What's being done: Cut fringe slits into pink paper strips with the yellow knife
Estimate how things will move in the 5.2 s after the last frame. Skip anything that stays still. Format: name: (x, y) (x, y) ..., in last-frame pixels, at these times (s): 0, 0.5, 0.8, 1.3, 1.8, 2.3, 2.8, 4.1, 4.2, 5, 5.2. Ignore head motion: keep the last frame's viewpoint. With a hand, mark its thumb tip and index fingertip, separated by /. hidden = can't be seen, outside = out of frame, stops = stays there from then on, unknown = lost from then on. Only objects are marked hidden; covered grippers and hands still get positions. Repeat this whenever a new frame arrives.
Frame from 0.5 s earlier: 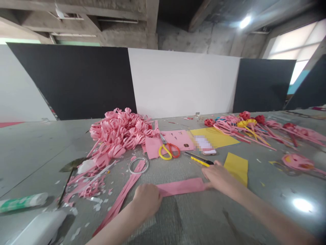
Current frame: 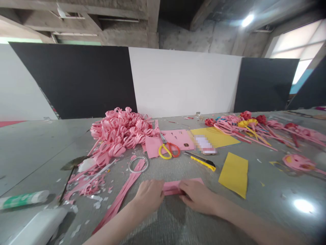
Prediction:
left hand: (161, 190)/(163, 193) (177, 194)/(174, 189) unknown
right hand: (182, 195)/(180, 196) (181, 196)/(177, 192) (182, 196)/(178, 192) (183, 196)/(181, 195) (183, 196)/(181, 198) (182, 192)/(181, 192) (181, 193)/(183, 191) (207, 188)/(199, 183) (208, 188)/(200, 183) (199, 184)/(192, 184) (193, 193)/(185, 194)

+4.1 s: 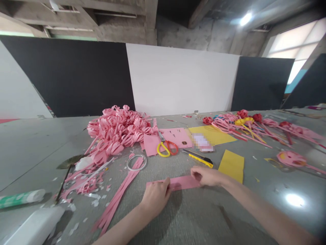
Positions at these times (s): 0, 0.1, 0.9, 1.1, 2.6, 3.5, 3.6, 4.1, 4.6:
folded pink paper strip: (175, 184) (175, 184) (176, 185) (177, 184) (173, 194) (171, 191) (171, 191) (171, 187) (171, 187)
left hand: (169, 187)/(169, 189) (169, 187)/(169, 189) (169, 189)/(171, 190) (170, 191)/(173, 191) (170, 194)/(173, 192) (159, 202)/(164, 191) (158, 203)/(165, 192) (158, 201)/(164, 190) (170, 194)/(172, 191)
right hand: (204, 185)/(197, 179) (206, 184)/(198, 180) (197, 181)/(190, 181) (190, 190)/(183, 190) (181, 204)/(175, 199) (180, 198)/(169, 195) (181, 197)/(173, 193) (194, 165)/(195, 162) (203, 162)/(199, 156)

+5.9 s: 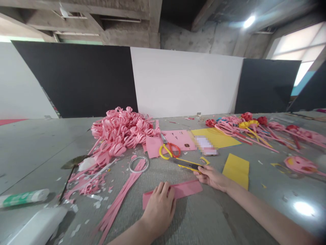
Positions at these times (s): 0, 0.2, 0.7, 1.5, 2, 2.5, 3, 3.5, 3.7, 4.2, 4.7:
folded pink paper strip: (175, 192) (175, 192) (172, 200) (166, 198) stops
yellow and black utility knife: (187, 165) (188, 164) (196, 164) (208, 167) (200, 179) stops
left hand: (173, 199)/(176, 197) (172, 199)/(178, 194) (178, 208)/(184, 204) (183, 207)/(190, 197) stops
right hand: (198, 167)/(196, 169) (198, 166)/(198, 168) (202, 170)/(196, 163) (207, 165)/(204, 163) (193, 184)/(199, 179) (192, 185)/(198, 180) (191, 184)/(198, 180) (192, 184)/(199, 181) stops

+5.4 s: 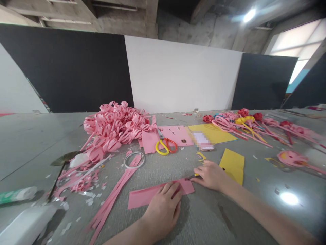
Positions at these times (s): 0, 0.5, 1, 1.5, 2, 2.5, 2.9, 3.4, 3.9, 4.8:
folded pink paper strip: (161, 193) (161, 194) (161, 194) (161, 195) (159, 205) (160, 212) (157, 212) (156, 205) (156, 199) (159, 195)
yellow and black utility knife: (198, 175) (199, 175) (201, 174) (205, 171) (200, 179) (195, 192) (195, 192) (196, 190) (200, 186) (197, 172)
folded yellow paper sheet: (232, 167) (232, 167) (232, 167) (232, 167) (223, 176) (223, 177) (223, 177) (223, 177) (223, 177) (224, 168)
left hand: (178, 203)/(186, 191) (178, 203)/(187, 192) (178, 203)/(186, 193) (177, 204)/(185, 195) (169, 179)/(172, 178) (179, 177)/(178, 184) (179, 180)/(178, 182) (173, 179)/(175, 182) (170, 201)/(178, 190) (175, 200)/(179, 191)
right hand: (192, 179)/(199, 176) (193, 178)/(201, 176) (195, 177)/(203, 175) (199, 173)/(207, 172) (184, 171)/(187, 170) (179, 186)/(187, 189) (179, 184)/(189, 190) (181, 181)/(184, 182) (187, 179)/(191, 180) (184, 179)/(185, 173)

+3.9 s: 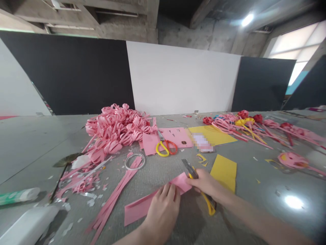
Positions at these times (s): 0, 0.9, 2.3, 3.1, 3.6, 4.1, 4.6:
yellow and black utility knife: (201, 188) (198, 174) stops
folded yellow paper sheet: (223, 177) (224, 170) stops
right hand: (187, 181)/(191, 181) (185, 180)/(185, 175) (184, 180)/(183, 173) (186, 179)/(186, 181) stops

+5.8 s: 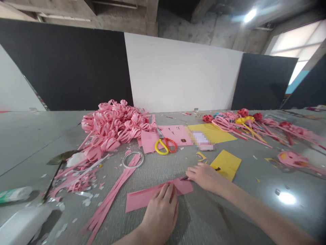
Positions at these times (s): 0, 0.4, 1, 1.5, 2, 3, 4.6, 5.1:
folded pink paper strip: (159, 195) (159, 196) (169, 206) (170, 206) (158, 204) (159, 192) (163, 194) (163, 194)
yellow and black utility knife: (203, 174) (200, 166) (200, 194) (198, 193) (207, 177) (209, 151) (185, 175) (183, 175)
folded yellow paper sheet: (224, 168) (225, 180) (221, 193) (221, 193) (219, 197) (229, 177) (230, 174) (230, 174)
left hand: (173, 203)/(179, 193) (168, 187)/(174, 187) (174, 176)/(174, 181) (173, 175)/(171, 183) (168, 181)/(169, 175) (175, 205)/(175, 191) (175, 183)/(172, 188) unknown
right hand: (188, 177)/(191, 178) (191, 164)/(194, 167) (182, 184)/(188, 184) (182, 184)/(187, 184) (190, 176)/(193, 173) (205, 155)/(209, 149) (182, 179)/(186, 179) (182, 179)/(185, 179)

